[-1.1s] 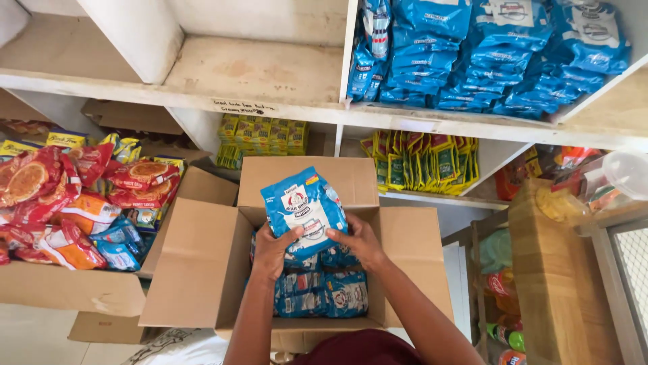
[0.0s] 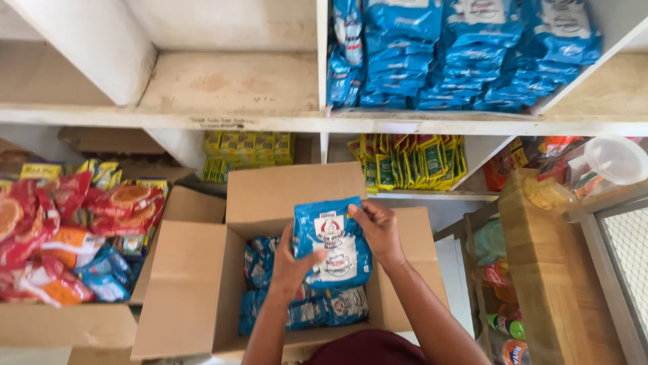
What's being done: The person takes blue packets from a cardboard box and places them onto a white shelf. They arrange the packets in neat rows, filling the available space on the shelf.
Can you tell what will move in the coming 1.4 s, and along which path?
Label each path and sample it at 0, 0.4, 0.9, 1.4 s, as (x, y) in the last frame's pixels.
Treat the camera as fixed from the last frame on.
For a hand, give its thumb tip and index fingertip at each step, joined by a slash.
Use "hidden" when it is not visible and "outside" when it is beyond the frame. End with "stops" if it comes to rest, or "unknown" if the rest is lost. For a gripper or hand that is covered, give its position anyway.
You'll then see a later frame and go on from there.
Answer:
blue Bear Brand milk packet: (331, 242) (345, 223) (386, 160) (485, 41)
left hand: (324, 253)/(310, 224) (349, 254)/(333, 226) (386, 192)/(370, 163) (464, 52)/(443, 46)
right hand: (349, 210)/(347, 214) (366, 187)/(365, 198) (409, 189)/(407, 178) (532, 61)/(514, 64)

